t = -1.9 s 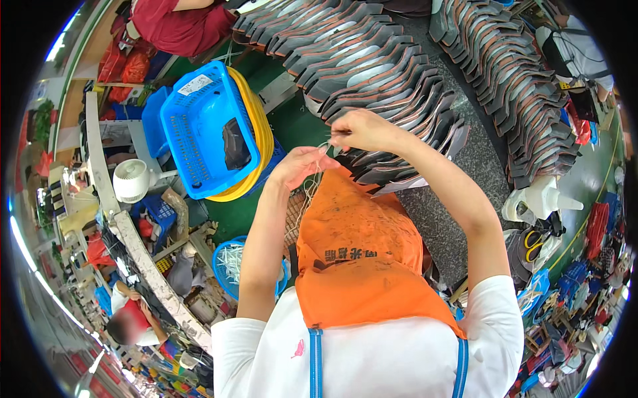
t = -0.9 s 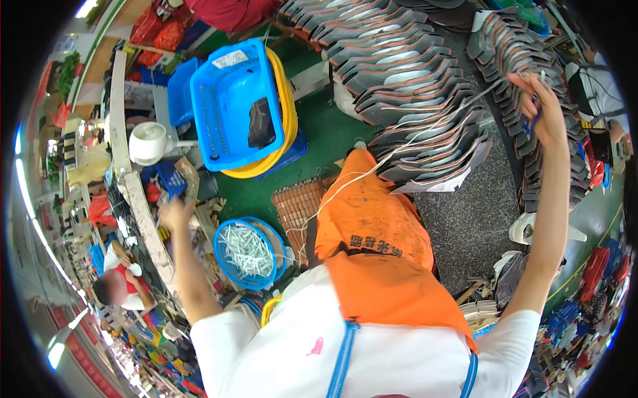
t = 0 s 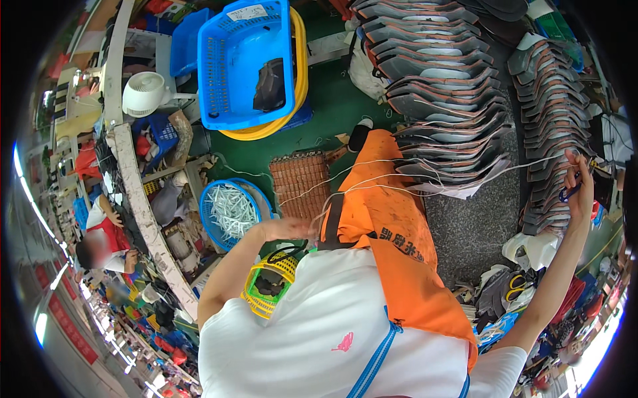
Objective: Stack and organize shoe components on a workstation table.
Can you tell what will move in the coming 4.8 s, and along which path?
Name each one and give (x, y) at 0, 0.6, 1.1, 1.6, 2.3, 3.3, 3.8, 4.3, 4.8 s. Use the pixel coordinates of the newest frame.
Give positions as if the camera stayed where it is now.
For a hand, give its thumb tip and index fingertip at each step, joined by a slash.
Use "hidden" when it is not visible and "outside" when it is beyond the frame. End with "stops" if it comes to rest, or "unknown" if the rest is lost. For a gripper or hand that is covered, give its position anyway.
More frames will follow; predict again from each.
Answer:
thin white tape strip: (384, 179) (361, 187) (283, 214) (338, 175) (344, 174) (383, 172) (454, 23) (441, 98) (443, 94)
blue-handled thread snips: (573, 188) (561, 176) (532, 157) hidden hidden (576, 144) (517, 42) (493, 73) (479, 89)
left hand: (307, 234)/(312, 222) (197, 169)/(195, 170) (29, 212)/(29, 218) (226, 181)/(229, 154) (242, 276)/(244, 268) (116, 157)/(113, 157) (424, 11)/(427, 17) (414, 100)/(412, 94) (404, 94)/(394, 90)
right hand: (582, 161)/(576, 156) (568, 144)/(562, 146) (521, 117)/(518, 128) (543, 116)/(537, 112) (536, 125)/(529, 123) (561, 97)/(548, 99) (498, 45)/(489, 43) (478, 105)/(479, 105) (476, 92)/(483, 87)

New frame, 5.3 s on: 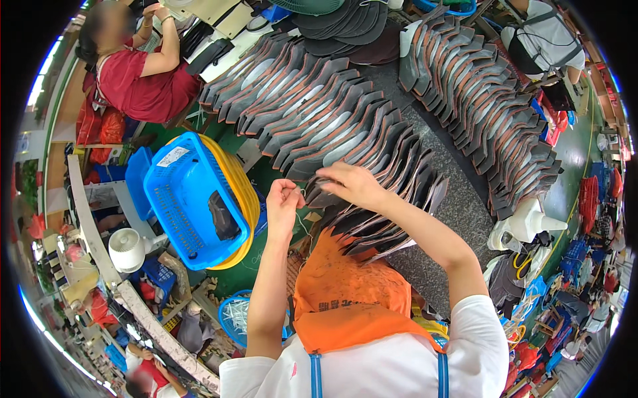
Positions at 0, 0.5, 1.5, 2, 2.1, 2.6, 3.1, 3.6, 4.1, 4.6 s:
thin white tape strip: (302, 199) (359, 160) (341, 166) (351, 180) (351, 179) (345, 158) (294, 203) (330, 142) (288, 173) (318, 145)
blue-handled thread snips: (322, 180) (335, 171) (362, 153) (388, 166) (386, 166) (378, 134) (315, 178) (363, 121) hidden hidden
left hand: (301, 189)/(298, 186) (333, 176)/(331, 176) (331, 168)/(328, 166) (327, 182)/(325, 184) (327, 182)/(322, 185) (322, 177)/(318, 173) (299, 185)/(294, 180) (310, 162)/(309, 153) (286, 170)/(278, 166) (309, 157)/(307, 150)
right hand: (324, 192)/(322, 174) (386, 140)/(389, 137) (352, 165)/(353, 166) (375, 174)/(381, 176) (376, 172)/(382, 171) (381, 135)/(382, 131) (325, 184)/(319, 170) (353, 132)/(355, 132) (329, 152)/(321, 136) (332, 143)/(333, 139)

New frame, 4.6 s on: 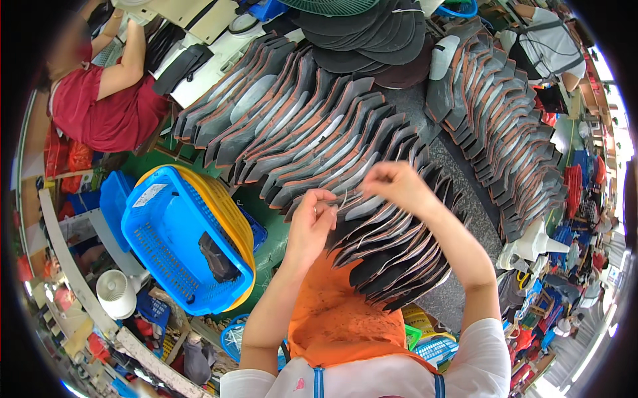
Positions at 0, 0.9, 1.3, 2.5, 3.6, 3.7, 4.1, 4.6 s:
thin white tape strip: (345, 198) (317, 205) (287, 216) (283, 211) (293, 194) (304, 186) (330, 141) (284, 199)
blue-handled thread snips: hidden (395, 129) (325, 199) (310, 197) (304, 185) (321, 180) (361, 100) (296, 193)
left hand: (334, 212)/(331, 203) (298, 209)/(290, 208) (285, 215)/(279, 209) (277, 209)/(271, 204) (281, 191)/(275, 187) (300, 184)/(294, 178) (295, 172)/(282, 181) (271, 200)/(264, 195)
right hand: (362, 196)/(363, 190) (391, 139)/(400, 119) (324, 210)/(316, 192) (311, 209)/(299, 188) (302, 202)/(300, 184) (307, 196)/(311, 189) (361, 114)/(366, 103) (294, 206)/(285, 187)

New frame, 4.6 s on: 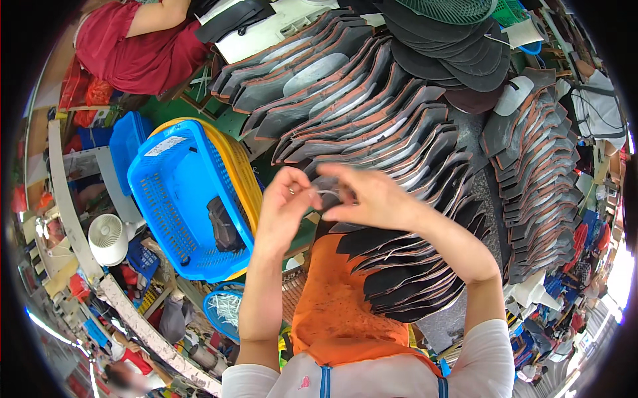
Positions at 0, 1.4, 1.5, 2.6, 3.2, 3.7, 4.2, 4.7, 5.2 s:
thin white tape strip: (325, 193) (359, 140) (362, 135) (353, 119) (272, 147) (349, 111) (275, 143) (341, 107) (267, 150)
blue-handled thread snips: (340, 190) (407, 119) (413, 115) (396, 107) (324, 138) (386, 92) (300, 129) (392, 85) hidden
left hand: (310, 190)/(304, 182) (320, 159)/(316, 143) (319, 153)/(314, 140) (324, 133)/(316, 127) (272, 151)/(268, 139) (321, 125)/(307, 123) (274, 145)/(267, 138) (302, 129)/(299, 124) (267, 148)/(264, 139)
right hand: (334, 203)/(329, 180) (395, 127)/(402, 127) (405, 119)/(414, 118) (403, 109)/(407, 102) (314, 159)/(305, 128) (395, 96)/(403, 90) (318, 138)/(308, 120) (386, 86)/(389, 82) (315, 131)/(295, 110)

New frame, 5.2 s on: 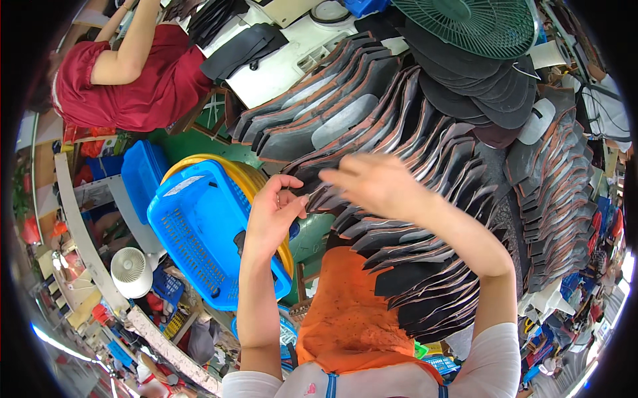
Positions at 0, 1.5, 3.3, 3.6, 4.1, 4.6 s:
thin white tape strip: (303, 200) (320, 168) (296, 126) (330, 116) (261, 147) (252, 152)
blue-handled thread snips: hidden (352, 152) (363, 98) (376, 89) (279, 135) (293, 128)
left hand: (304, 199)/(299, 188) (307, 176)/(301, 166) (273, 150)/(275, 137) (298, 141)/(293, 140) (258, 146)/(253, 143) (243, 147)/(240, 144)
right hand: (352, 182)/(332, 163) (337, 168)/(338, 163) (337, 119)/(338, 119) (382, 91)/(384, 87) (300, 142)/(289, 126) (298, 135)/(294, 116)

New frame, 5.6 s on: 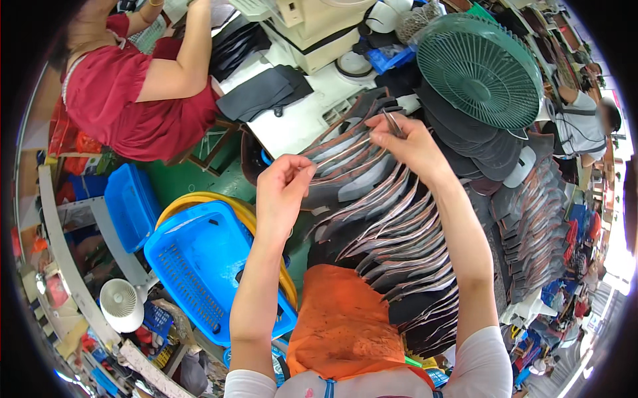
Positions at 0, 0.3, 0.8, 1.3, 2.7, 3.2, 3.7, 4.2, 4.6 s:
thin white tape strip: (342, 153) (355, 164) (289, 217) (295, 208) (290, 217) (294, 188) (335, 137) (275, 180) (297, 202)
blue-handled thread snips: (394, 125) (395, 140) (316, 186) (319, 194) hidden (307, 184) (365, 122) (282, 161) (313, 188)
left hand: (313, 172)/(312, 168) (322, 181)/(317, 182) (296, 193)/(290, 187) (291, 201)/(293, 200) (289, 175)/(282, 169) (286, 183)/(284, 174) (307, 152)/(298, 152) (275, 165)/(272, 159) (290, 203)/(285, 194)
right hand: (373, 138)/(373, 139) (390, 145)/(396, 139) (332, 185)/(322, 164) (307, 208)/(312, 202) (370, 128)/(373, 107) (302, 194)/(302, 183) (365, 123)/(370, 118) (303, 166)/(291, 152) (306, 199)/(306, 196)

